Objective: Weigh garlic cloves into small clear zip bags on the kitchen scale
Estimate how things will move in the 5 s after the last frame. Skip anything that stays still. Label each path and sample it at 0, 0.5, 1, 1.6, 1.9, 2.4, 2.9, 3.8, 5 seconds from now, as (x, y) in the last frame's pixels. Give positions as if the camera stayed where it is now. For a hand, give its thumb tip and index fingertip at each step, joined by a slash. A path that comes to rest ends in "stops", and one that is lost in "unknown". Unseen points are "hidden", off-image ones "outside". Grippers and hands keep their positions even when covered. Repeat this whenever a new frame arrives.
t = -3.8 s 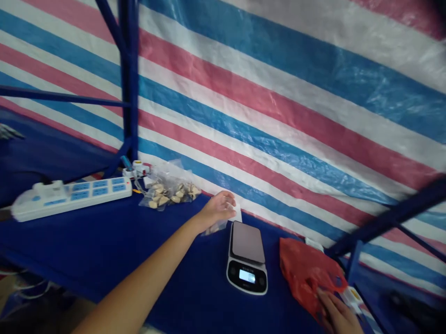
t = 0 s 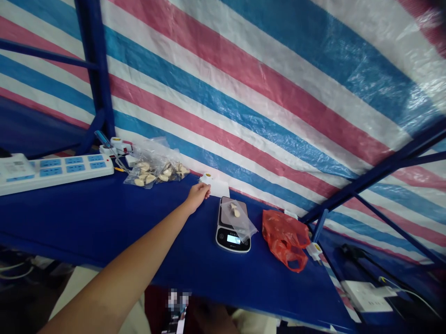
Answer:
left hand: (212, 186)/(208, 192) (214, 188)/(211, 194) (223, 196)/(220, 199) (223, 195)/(220, 199) (224, 197)/(220, 201) (223, 197)/(218, 201) stops

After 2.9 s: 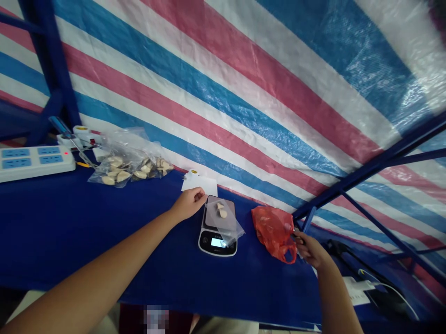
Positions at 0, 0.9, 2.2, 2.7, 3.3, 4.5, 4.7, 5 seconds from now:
pale garlic clove: hidden hidden hidden (259, 249) (234, 235) (230, 222) stops
pale garlic clove: hidden hidden hidden hidden hidden (217, 264) (242, 249) (234, 219)
garlic clove with brown skin: hidden hidden hidden hidden hidden (226, 276) (251, 261) (243, 226)
left hand: (207, 196)/(202, 201) (206, 195)/(200, 200) (205, 195)/(201, 200) (206, 194)/(204, 195) (213, 206)/(214, 205) (207, 196)/(208, 196) (208, 196)/(208, 198) (211, 205)/(212, 204)

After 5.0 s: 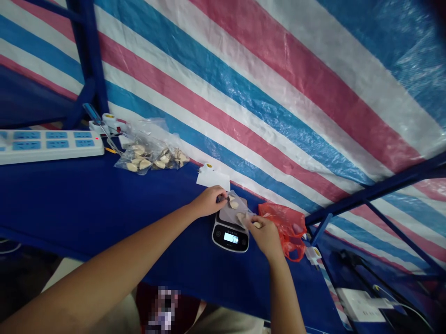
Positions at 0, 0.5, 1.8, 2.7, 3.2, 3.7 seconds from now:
small clear zip bag: (237, 211) (238, 209) (237, 208) (257, 194) (257, 199) (246, 214)
left hand: (226, 201)/(226, 200) (225, 196)/(224, 196) (221, 192)/(221, 194) (212, 182)/(213, 183) stops
right hand: (245, 220)/(247, 226) (250, 210)/(248, 215) (248, 206)/(246, 206) (265, 177)/(264, 183) (266, 180)/(265, 186) (273, 242)/(274, 243)

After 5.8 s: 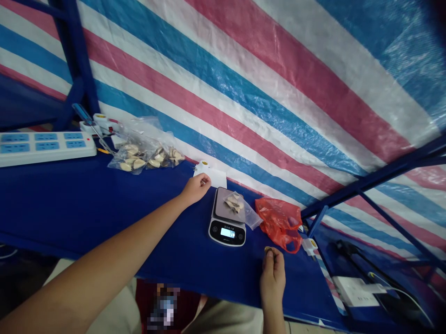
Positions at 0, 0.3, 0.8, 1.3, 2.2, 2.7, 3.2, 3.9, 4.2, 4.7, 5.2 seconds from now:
garlic clove with brown skin: (268, 249) (264, 248) (260, 247) (259, 231) hidden hidden hidden hidden hidden hidden hidden
left hand: (210, 183)/(210, 183) (210, 183)/(210, 183) (210, 183)/(210, 184) (210, 183)/(210, 184) (210, 178)/(196, 184) (212, 184)/(203, 187) (212, 184)/(208, 184) stops
right hand: (268, 251)/(265, 250) (266, 250)/(264, 245) (263, 250)/(263, 248) (258, 227)/(261, 230) (265, 241)/(265, 241) (261, 240)/(260, 239) (260, 240)/(259, 239) (282, 229)/(278, 226) (270, 226)/(268, 225) (281, 227)/(279, 225) (259, 235)/(259, 232)

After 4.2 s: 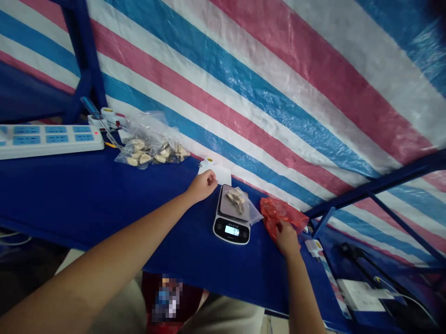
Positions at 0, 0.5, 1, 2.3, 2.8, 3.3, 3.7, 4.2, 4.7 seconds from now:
small clear zip bag: (244, 205) (244, 205) (244, 205) (244, 205) (244, 205) (244, 205) (246, 199) (260, 223) (241, 199)
red plastic bag: (283, 218) (288, 221) (293, 227) stops
left hand: (217, 182)/(214, 182) (216, 183)/(214, 182) (216, 183)/(214, 183) (215, 176)/(203, 182) (225, 195)/(223, 178) (226, 187)/(222, 167) (210, 165)/(215, 181) (211, 170)/(208, 189) (212, 169)/(214, 172)
right hand: (275, 225)/(273, 224) (286, 226)/(285, 224) (265, 234)/(264, 231) (268, 242)/(278, 264) (265, 240)/(273, 260) (265, 225)/(265, 221) (264, 196)/(258, 196) (280, 204)/(274, 208) (269, 246)/(263, 250)

